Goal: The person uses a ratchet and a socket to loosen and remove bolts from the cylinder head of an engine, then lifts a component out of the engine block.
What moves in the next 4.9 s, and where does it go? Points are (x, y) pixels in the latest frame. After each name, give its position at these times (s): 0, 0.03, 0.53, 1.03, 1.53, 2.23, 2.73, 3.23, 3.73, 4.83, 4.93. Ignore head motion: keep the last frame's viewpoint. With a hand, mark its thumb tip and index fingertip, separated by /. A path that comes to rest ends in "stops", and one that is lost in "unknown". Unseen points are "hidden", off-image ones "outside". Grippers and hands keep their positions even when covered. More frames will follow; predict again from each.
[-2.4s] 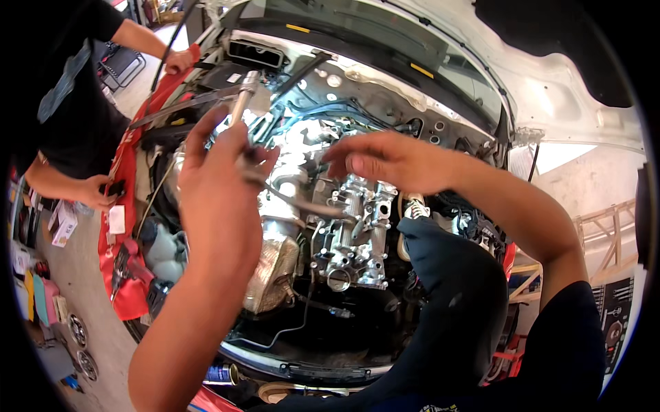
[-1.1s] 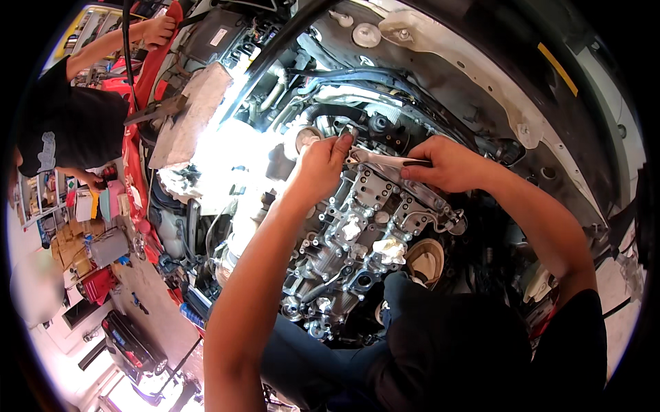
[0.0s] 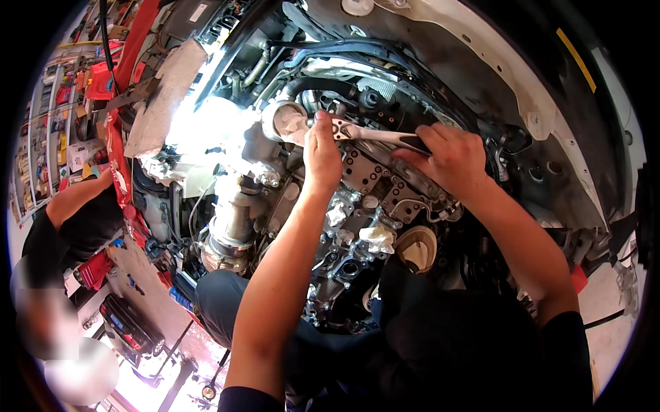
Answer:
chrome ratchet with black grip and socket: (388, 137) (389, 136) (377, 118) (333, 87) (364, 106) (457, 191) (485, 238) (487, 254) (486, 258) (467, 242) (465, 245)
left hand: (317, 111)/(349, 118) (316, 111)/(348, 117) (306, 116)/(327, 117) (340, 136)/(338, 128) (347, 130)/(335, 125) (402, 184)/(403, 172) (442, 214)/(449, 192) (431, 229)/(446, 187) (429, 224)/(425, 195) (439, 221)/(446, 199) (444, 226)/(459, 207)
right hand: (397, 154)/(425, 140) (397, 153)/(425, 139) (399, 123)/(420, 106) (333, 64)/(332, 56) (382, 92)/(379, 88) (469, 204)/(475, 190) (481, 247)/(492, 243) (483, 262)/(493, 257) (483, 266)/(492, 261) (467, 255)/(476, 239) (458, 256)/(470, 243)

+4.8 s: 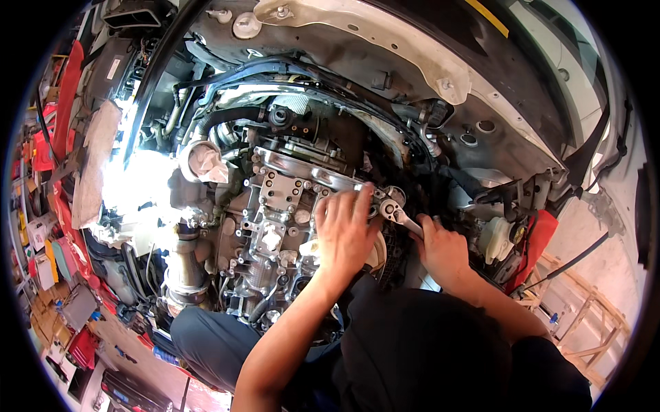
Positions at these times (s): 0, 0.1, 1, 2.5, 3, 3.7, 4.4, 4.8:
chrome ratchet with black grip and socket: (412, 227) (410, 230) (425, 223) (439, 177) (452, 217) (385, 230) (452, 230) (450, 236)
left hand: (376, 215)/(375, 191) (381, 218)/(390, 196) (381, 210)/(394, 193) (377, 212)/(378, 199) (367, 229)/(370, 208) (365, 233)/(370, 215) (363, 236)/(364, 226) (361, 236)/(367, 213)
right hand: (418, 239)/(422, 220) (409, 243)/(417, 226) (438, 219)/(450, 230) (404, 198)/(393, 187) (390, 247)/(383, 199) (372, 248)/(377, 204) (387, 258)/(364, 217) (388, 250)/(375, 214)

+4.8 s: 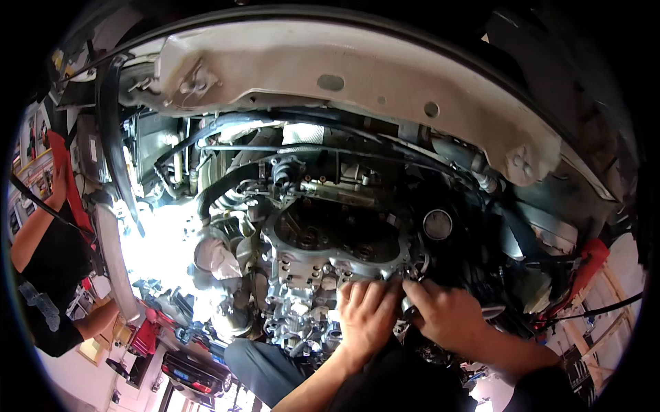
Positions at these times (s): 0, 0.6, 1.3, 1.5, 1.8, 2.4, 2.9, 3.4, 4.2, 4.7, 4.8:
chrome ratchet with black grip and socket: (483, 313) (460, 293) (414, 326) (403, 324) (398, 322) (427, 319) (432, 323) (443, 314) (435, 312) (440, 308) (439, 307)
left hand: (391, 302)/(397, 283) (389, 293)/(379, 276) (357, 314)/(341, 298) (353, 309)/(346, 295) (352, 315)/(343, 302) (378, 295)/(376, 288) (406, 322)/(400, 309) (401, 324)/(395, 319) (386, 333)/(389, 311) (393, 327)/(391, 309) (393, 328)/(389, 309)
right hand: (417, 317)/(407, 282) (410, 298)/(412, 277) (400, 329)/(398, 315) (391, 325)/(388, 311) (384, 322)/(387, 306) (417, 336)/(426, 305) (428, 327)/(443, 310) (531, 273)/(508, 285) (516, 275)/(502, 283) (528, 259)/(517, 285) (527, 259)/(516, 285)

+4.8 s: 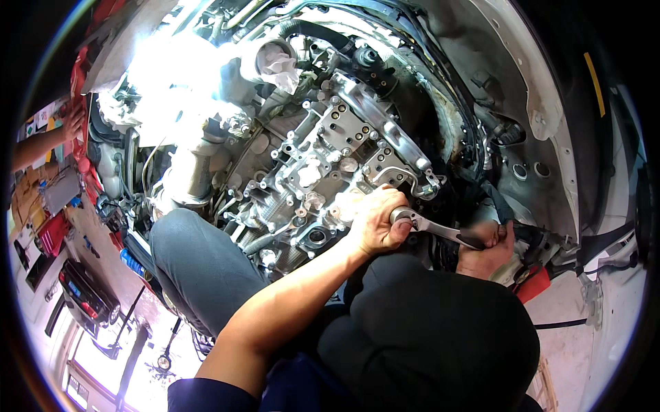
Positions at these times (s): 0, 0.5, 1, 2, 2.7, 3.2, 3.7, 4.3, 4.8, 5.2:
chrome ratchet with black grip and socket: (441, 231) (446, 221) (393, 154) (413, 142) (366, 120) (327, 141) (298, 200) (294, 211) (295, 120) (351, 97)
left hand: (414, 222)/(400, 214) (416, 222)/(403, 211) (411, 221)/(406, 208) (366, 200)/(370, 182) (289, 122)/(313, 115) (265, 57)/(283, 78) (213, 167)/(227, 190) (205, 184)/(220, 203) (215, 60)/(243, 64) outside/(347, 7)
right hand: (512, 221)/(501, 239) (518, 198)/(509, 219) (353, 52)/(357, 75) (407, 131)/(406, 115) (349, 161)/(366, 116) (348, 183)/(347, 146) (344, 205)/(313, 186) (356, 203)/(330, 187) (324, 153)/(331, 149) (337, 129)/(343, 132)

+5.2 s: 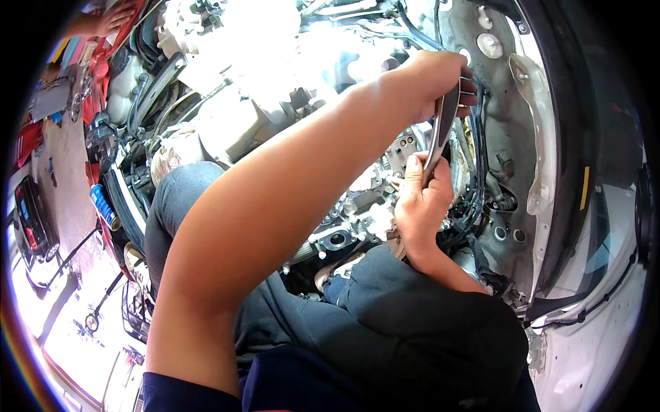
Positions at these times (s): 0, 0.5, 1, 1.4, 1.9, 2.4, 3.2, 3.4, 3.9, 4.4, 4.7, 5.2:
chrome ratchet with black grip and socket: (438, 139) (363, 147) (351, 179) (333, 223) (349, 251) (390, 120) (430, 112) (347, 126) (382, 103) (345, 135) (320, 179) (347, 181)
left hand: (463, 59)/(468, 76) (315, 67)/(320, 85) (277, 107)/(277, 141) (265, 206)/(265, 230) (273, 222)/(286, 249) (357, 26)/(374, 53) (429, 21)/(432, 38) (303, 46)/(314, 63) (348, 19)/(358, 31) (276, 68)/(280, 76) (236, 154)/(240, 179) (373, 201)/(345, 165)
right hand: (415, 156)/(414, 160) (380, 180)/(383, 165) (372, 197)/(368, 181) (373, 211)/(360, 204) (397, 223)/(380, 212) (390, 159)/(396, 151) (405, 146)/(408, 148) (374, 162)/(378, 159) (380, 146)/(386, 138) (369, 171)/(360, 151) (366, 185)/(359, 178) (359, 178)/(356, 148)

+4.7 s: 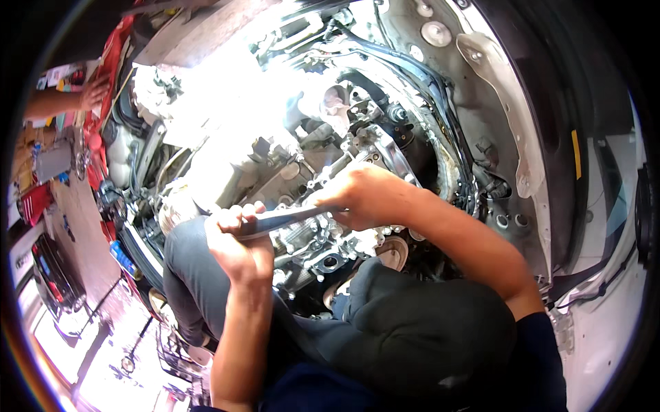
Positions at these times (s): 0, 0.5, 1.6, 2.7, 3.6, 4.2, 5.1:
chrome ratchet with black grip and socket: (291, 217) (313, 215) (295, 235) (307, 217) (319, 202) (299, 195) (237, 246)
left hand: (217, 210)/(224, 231) (342, 227)/(313, 199) (303, 239)/(296, 214) (323, 210)/(308, 210) (338, 195)/(324, 195) (320, 191)/(308, 192) (249, 248)/(244, 241)
right hand: (336, 213)/(327, 208) (326, 209)/(313, 185) (372, 169)/(354, 155) (372, 163)/(353, 149) (371, 169)/(355, 158) (397, 155)/(389, 143) (374, 244)/(365, 229)

